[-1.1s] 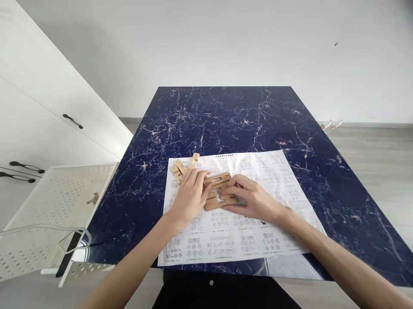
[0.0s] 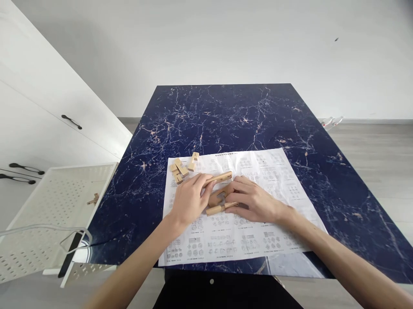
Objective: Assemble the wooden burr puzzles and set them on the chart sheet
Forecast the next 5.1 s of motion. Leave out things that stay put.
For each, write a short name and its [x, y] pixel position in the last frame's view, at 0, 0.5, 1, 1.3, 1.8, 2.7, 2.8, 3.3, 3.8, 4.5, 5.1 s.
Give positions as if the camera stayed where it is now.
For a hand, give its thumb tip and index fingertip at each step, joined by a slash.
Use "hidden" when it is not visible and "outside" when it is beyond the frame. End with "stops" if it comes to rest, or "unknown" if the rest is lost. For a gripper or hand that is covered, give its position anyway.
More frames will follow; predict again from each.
slotted wooden slat marked 2: [218, 178] [215, 167] [214, 170] [216, 173] [216, 173] [217, 174] [217, 175] [217, 175] [228, 182] [225, 179] [226, 179]
slotted wooden slat marked 1: [219, 195] [225, 178] [227, 176] [229, 178] [229, 179] [230, 180] [230, 181] [230, 180] stops
notched wooden slat marked 3: [221, 207] [222, 194] stops
left hand: [214, 183]/[214, 185] [211, 175]/[215, 168] [215, 185]/[215, 174] [216, 188]/[213, 182] [214, 189]/[212, 186] [216, 189]/[211, 186] [216, 190]/[211, 187] [219, 191]/[212, 187] [223, 197]/[219, 197] [222, 193]/[219, 190] [222, 194]/[218, 191]
right hand: [225, 210]/[226, 209] [235, 179]/[238, 189] [236, 177]/[239, 190] [235, 178]/[239, 191] [234, 180]/[239, 193] [234, 183]/[235, 191] [234, 183]/[237, 194] [234, 184]/[236, 192] [231, 184]/[233, 195] [232, 186]/[232, 193] [232, 188]/[233, 194]

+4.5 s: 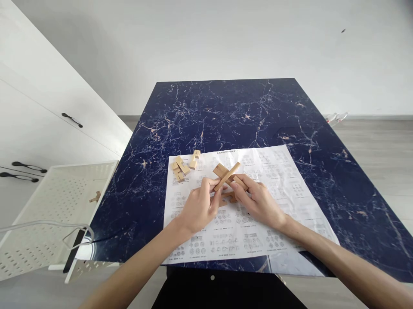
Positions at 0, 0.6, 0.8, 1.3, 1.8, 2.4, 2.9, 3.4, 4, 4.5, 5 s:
slotted wooden slat marked 2: [226, 177] [227, 177] [227, 177] [226, 177] [226, 177] [216, 177] [207, 175] [205, 175] [208, 178] [211, 180] [213, 183]
slotted wooden slat marked 1: [228, 177] [228, 177] [228, 177] [228, 177] [228, 178] [225, 183] [217, 182] [215, 182] [212, 187] [213, 190] [215, 194]
notched wooden slat marked 3: [228, 197] [228, 197] [228, 197] [228, 197] [228, 197] [228, 197] [224, 200] [234, 193] [247, 173] [249, 173] [246, 176]
left hand: [223, 191]/[220, 188] [223, 192]/[219, 189] [223, 192]/[220, 189] [222, 192]/[219, 189] [223, 192]/[219, 190] [212, 171]/[227, 173] [203, 165]/[217, 169] [202, 164]/[211, 166] [205, 167]/[215, 172] [208, 168]/[218, 173] [212, 171]/[221, 175]
right hand: [233, 184]/[233, 191] [233, 186]/[234, 192] [233, 186]/[231, 189] [232, 186]/[227, 184] [233, 185]/[227, 183] [228, 197]/[225, 181] [223, 206]/[223, 196] [226, 194]/[231, 194] [241, 174]/[243, 177] [245, 173]/[254, 183] [249, 170]/[247, 185]

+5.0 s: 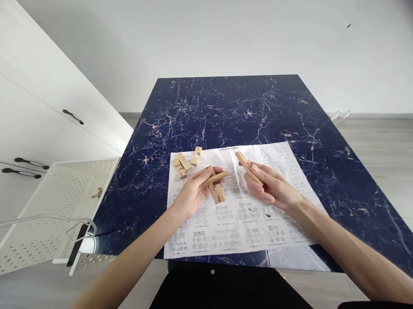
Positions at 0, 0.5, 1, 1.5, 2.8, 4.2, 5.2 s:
slotted wooden slat marked 2: [215, 179] [213, 184] [214, 186] [229, 194] [239, 168] [277, 151] [277, 151]
slotted wooden slat marked 1: [216, 190] [218, 198] [219, 202] [222, 207] [240, 172] [273, 151] [273, 151]
notched wooden slat marked 3: [249, 170] [235, 181] [234, 185] [221, 195] [238, 166] [276, 150] [276, 150]
pale notched wooden block: [179, 168] [179, 168] [179, 168] [179, 168] [179, 168] hidden [202, 176]
pale notched wooden block: [196, 155] [196, 155] [196, 155] [196, 155] [196, 155] [196, 155] [222, 180]
pale notched wooden block: [184, 161] [184, 161] [184, 161] [184, 161] [184, 161] [184, 161] [211, 175]
left hand: [214, 166]/[223, 171] [219, 172]/[224, 180] [218, 172]/[223, 183] [223, 178]/[233, 184] [214, 166]/[230, 168] [203, 173]/[194, 145] [210, 193]/[210, 164]
right hand: [251, 166]/[249, 181] [243, 183]/[232, 180] [241, 183]/[233, 180] [235, 191]/[232, 185] [247, 172]/[249, 189] [245, 166]/[247, 174] [230, 184]/[222, 172]

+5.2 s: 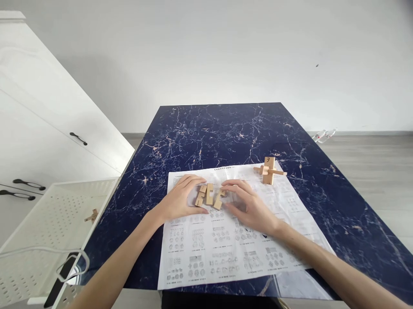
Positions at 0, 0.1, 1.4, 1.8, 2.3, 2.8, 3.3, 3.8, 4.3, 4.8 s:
pale notched wooden block: [201, 196] [199, 194] [214, 195] [217, 195] [216, 195] [217, 195] [216, 196] [219, 197] [218, 204] [218, 210]
pale notched wooden block: [219, 199] [219, 199] [224, 188] [226, 188] [224, 185] [225, 187] [227, 186] [227, 187] [222, 196] [220, 198]
pale notched wooden block: [210, 194] [211, 186] stops
left hand: [209, 213]/[209, 183] [207, 210]/[207, 186] [213, 198]/[206, 197] [219, 203]/[212, 204] [219, 201]/[212, 199] [222, 205]/[213, 201] [221, 205]/[212, 202] [222, 206]/[213, 203] [221, 202]/[226, 192] [222, 203]/[225, 194]
right hand: [228, 203]/[220, 191] [226, 205]/[217, 194] [228, 196]/[227, 188] [230, 191]/[223, 185] [232, 187]/[218, 186] [233, 191]/[220, 184] [234, 190]/[222, 185] [235, 191]/[226, 191] [229, 193]/[224, 202] [228, 198]/[227, 213]

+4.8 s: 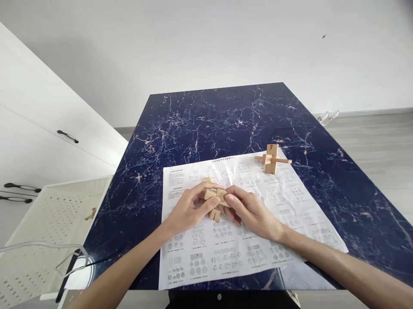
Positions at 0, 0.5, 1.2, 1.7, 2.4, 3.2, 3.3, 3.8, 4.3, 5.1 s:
pale notched wooden block: [216, 209] [221, 207] [197, 179] [200, 179] [206, 186] [208, 188] [208, 188] [223, 208] stops
pale notched wooden block: [217, 197] [220, 196] [194, 172] [199, 174] [204, 178] [207, 180] [206, 180] [219, 199] [220, 201] [218, 207]
pale notched wooden block: [208, 181] [208, 181] [208, 181] [218, 202] [228, 190] [228, 196] [228, 195] [227, 207] [226, 210] [222, 210]
left hand: [220, 200]/[224, 190] [228, 226]/[229, 190] [204, 184]/[198, 168] [210, 191]/[203, 170] [214, 200]/[204, 172] [217, 203]/[208, 174] [217, 204]/[208, 173] [231, 228]/[227, 190] [231, 226]/[229, 191] [229, 237]/[229, 193]
right hand: [226, 194]/[227, 210] [226, 188]/[226, 209] [220, 205]/[215, 191] [217, 214]/[221, 208] [238, 181]/[222, 188] [230, 214]/[214, 189] [231, 206]/[217, 197] [229, 209]/[214, 210] [226, 210]/[210, 214] [227, 206]/[240, 222]

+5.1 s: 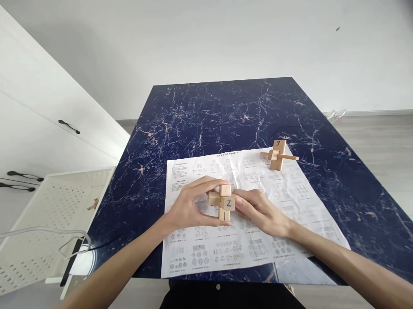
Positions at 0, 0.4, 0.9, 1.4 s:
pale notched wooden block: [225, 203] [230, 177] [263, 162] [263, 162]
pale notched wooden block: [223, 200] [230, 176] [264, 160] [264, 160]
pale notched wooden block: [227, 203] [230, 178] [260, 162] [260, 162]
left hand: [233, 230]/[234, 186] [222, 194]/[220, 165] [215, 183]/[217, 178] [221, 202]/[216, 206]
right hand: [232, 199]/[244, 216] [240, 176]/[239, 199] [244, 173]/[247, 185] [221, 208]/[227, 215]

